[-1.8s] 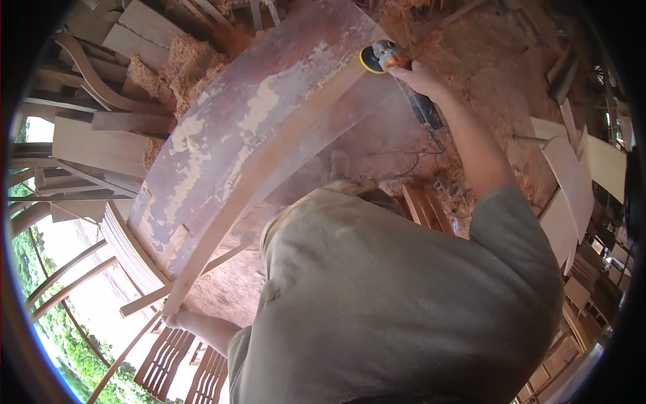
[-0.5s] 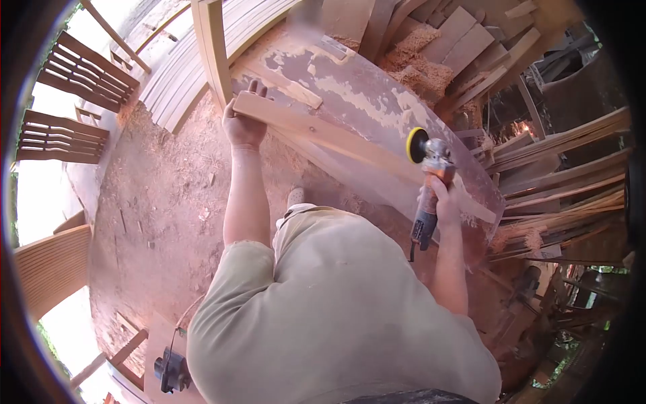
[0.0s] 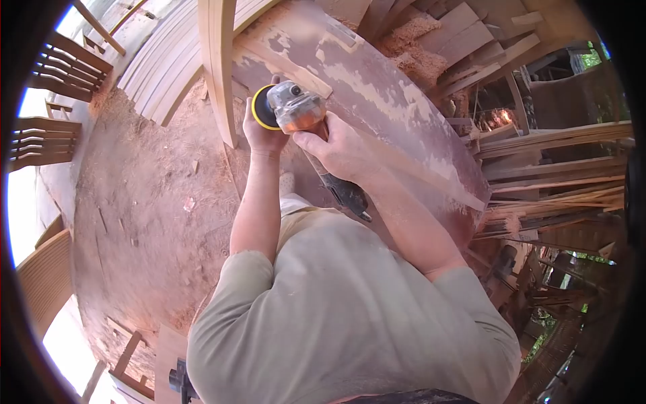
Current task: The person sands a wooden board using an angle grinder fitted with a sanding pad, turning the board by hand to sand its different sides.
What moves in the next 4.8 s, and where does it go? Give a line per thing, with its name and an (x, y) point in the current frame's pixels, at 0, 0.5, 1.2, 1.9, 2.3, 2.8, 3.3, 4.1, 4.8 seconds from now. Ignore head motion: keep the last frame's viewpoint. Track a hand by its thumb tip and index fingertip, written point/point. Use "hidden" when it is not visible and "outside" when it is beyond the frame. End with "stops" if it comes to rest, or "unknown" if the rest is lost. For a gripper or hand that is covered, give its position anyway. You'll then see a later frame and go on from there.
angle grinder with yellow sanding pad: (309, 127) (340, 138) (417, 185) (451, 208) (467, 215) (480, 220) (482, 221) (416, 193) (316, 152)
long curved wooden board: (389, 156) (398, 158) (379, 156) (372, 167) (371, 169) (372, 172) (370, 170) (376, 162) (380, 162)
left hand: (249, 98)/(276, 78) (253, 95)/(277, 77) (238, 97)/(267, 82) (220, 108)/(243, 103) (223, 102)/(230, 102) (216, 102)/(225, 102) (217, 101)/(230, 101) (244, 107)/(260, 93) (224, 120)/(261, 92)
right hand: (302, 134)/(311, 123) (331, 148)/(342, 139) (410, 186)/(411, 184) (448, 209)/(448, 209) (465, 215)/(463, 216) (480, 217)/(475, 220) (481, 218)/(474, 221) (412, 197)/(412, 191) (310, 164)/(323, 150)

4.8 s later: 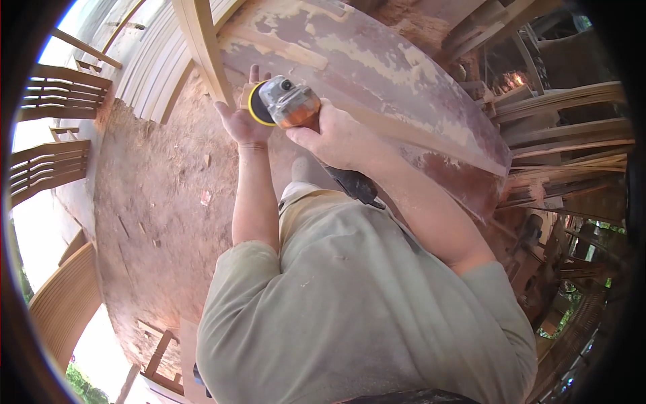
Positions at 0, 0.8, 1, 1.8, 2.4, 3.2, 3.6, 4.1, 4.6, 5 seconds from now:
angle grinder with yellow sanding pad: (306, 119) (376, 144) (406, 154) (475, 183) (501, 189) (500, 203) (469, 155) (387, 117) (328, 90) (335, 95)
long curved wooden board: (384, 125) (391, 125) (395, 129) (390, 138) (370, 137) (397, 139) (406, 116) (412, 113) (402, 110) (400, 105)
left hand: (213, 105)/(245, 71) (211, 95)/(247, 62) (208, 97)/(246, 68) (205, 91)/(222, 85) (201, 87)/(200, 92) (238, 106)/(257, 97) (241, 70)/(263, 58) (251, 70)/(278, 56) (238, 74)/(279, 46) (240, 62)/(281, 39)
right hand: (298, 132)/(314, 117) (367, 152)/(378, 145) (397, 160)/(404, 157) (472, 180)/(473, 181) (501, 186)/(495, 191) (506, 199)/(500, 197) (466, 157)/(462, 154) (380, 121)/(379, 118) (318, 94)/(326, 89) (323, 104)/(337, 101)

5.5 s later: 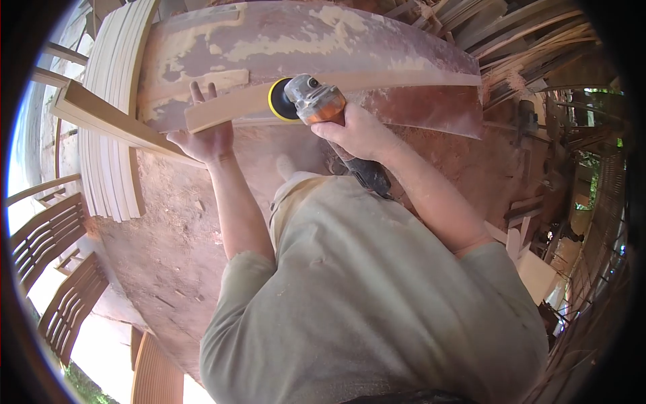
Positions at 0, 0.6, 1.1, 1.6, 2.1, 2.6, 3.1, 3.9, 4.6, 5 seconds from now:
angle grinder with yellow sanding pad: (327, 114) (403, 103) (447, 101) (480, 97) (488, 94) (459, 102) (375, 122) (223, 166) (379, 117) (444, 104)
long curved wooden board: (337, 82) (339, 84) (336, 89) (338, 98) (335, 103) (337, 98) (332, 107) (339, 102) (331, 107) (328, 113)
left hand: (166, 137)/(184, 91) (162, 141)/(183, 94) (153, 162)/(172, 119) (144, 159)/(161, 139) (137, 173)/(152, 155) (158, 160)/(167, 143) (172, 179)/(184, 134) (171, 179)/(184, 130) (150, 204)/(168, 152) (122, 242)/(131, 189)
right hand: (318, 128)/(323, 119) (391, 108)/(392, 106) (442, 103)/(443, 107) (476, 96)/(474, 102) (484, 92)/(483, 98) (453, 104)/(451, 108) (369, 135)/(369, 119) (224, 183)/(238, 150) (372, 128)/(375, 121) (439, 108)/(437, 107)

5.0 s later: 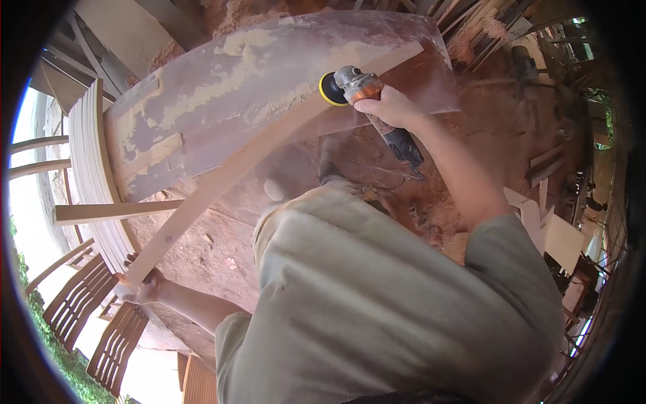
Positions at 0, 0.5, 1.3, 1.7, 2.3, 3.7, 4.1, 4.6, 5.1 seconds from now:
angle grinder with yellow sanding pad: (368, 97) (420, 67) (368, 106) (347, 111) (398, 85) (393, 100) (373, 91) (403, 92) (376, 97)
long curved wooden board: (262, 144) (261, 142) (249, 149) (258, 142) (267, 134) (266, 138) (268, 135) (262, 136) (261, 137)
left hand: (123, 300)/(120, 263) (104, 296)/(110, 281) (130, 233)/(134, 231) (123, 238)/(130, 241) (119, 239)/(127, 239) (123, 248)/(128, 247) (124, 247)/(130, 247) (123, 240)/(129, 241) (122, 241)/(129, 245)
right hand: (357, 106)/(364, 101) (413, 69)/(417, 77) (369, 113)/(370, 102) (348, 122)/(349, 107) (394, 89)/(394, 86) (387, 107)/(385, 96) (374, 99)/(375, 88) (395, 96)/(398, 91) (374, 105)/(377, 97)

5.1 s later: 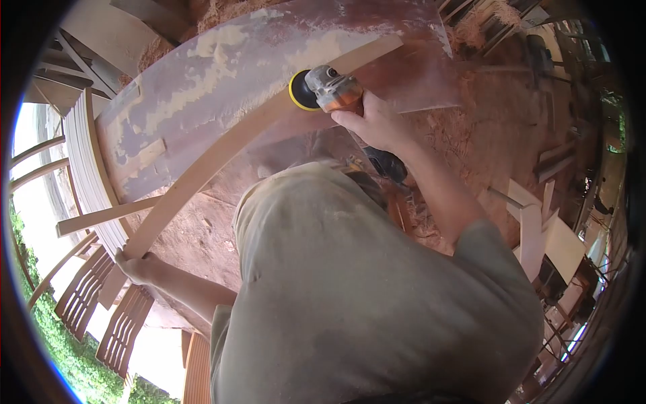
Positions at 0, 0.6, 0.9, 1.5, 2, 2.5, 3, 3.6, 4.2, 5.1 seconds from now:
angle grinder with yellow sanding pad: (345, 101) (358, 83) (387, 68) (385, 73) (412, 51) (440, 81) (438, 106) (419, 117) (411, 147) (259, 154)
long curved wooden board: (238, 137) (236, 136) (240, 132) (244, 135) (245, 134) (241, 124) (279, 101) (288, 107) (266, 124) (245, 131)
left hand: (116, 249)/(123, 250) (113, 253)/(122, 251) (115, 253)/(120, 251) (121, 260)/(125, 256) (119, 261)/(123, 259) (138, 247)/(138, 238) (201, 176)/(200, 171) (190, 209)/(197, 202) (179, 195)/(190, 188) (179, 194)/(191, 181)
right hand: (339, 113)/(349, 99) (353, 94)/(365, 81) (381, 74)/(391, 66) (382, 78)/(389, 70) (405, 54)/(415, 52) (452, 71)/(444, 69) (454, 101)/(441, 93) (443, 114)/(423, 101) (436, 141)/(417, 132) (255, 166)/(261, 149)

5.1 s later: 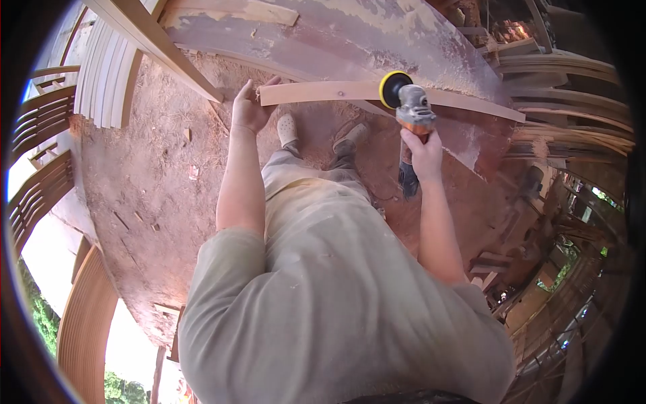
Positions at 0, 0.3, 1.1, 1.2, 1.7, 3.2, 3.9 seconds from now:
angle grinder with yellow sanding pad: (415, 125) (369, 123) (347, 122) (342, 124) (393, 112) (292, 119) (374, 118)
left hand: (248, 80)/(273, 80) (258, 76)/(285, 80) (269, 75)/(278, 81) (269, 76)/(277, 81) (268, 75)/(281, 79) (230, 74)/(283, 72) (231, 71)/(280, 73)
right hand: (408, 131)/(414, 121) (359, 131)/(367, 121) (335, 130)/(351, 122) (333, 131)/(350, 121) (378, 115)/(388, 111) (285, 132)/(306, 118) (360, 123)/(379, 113)

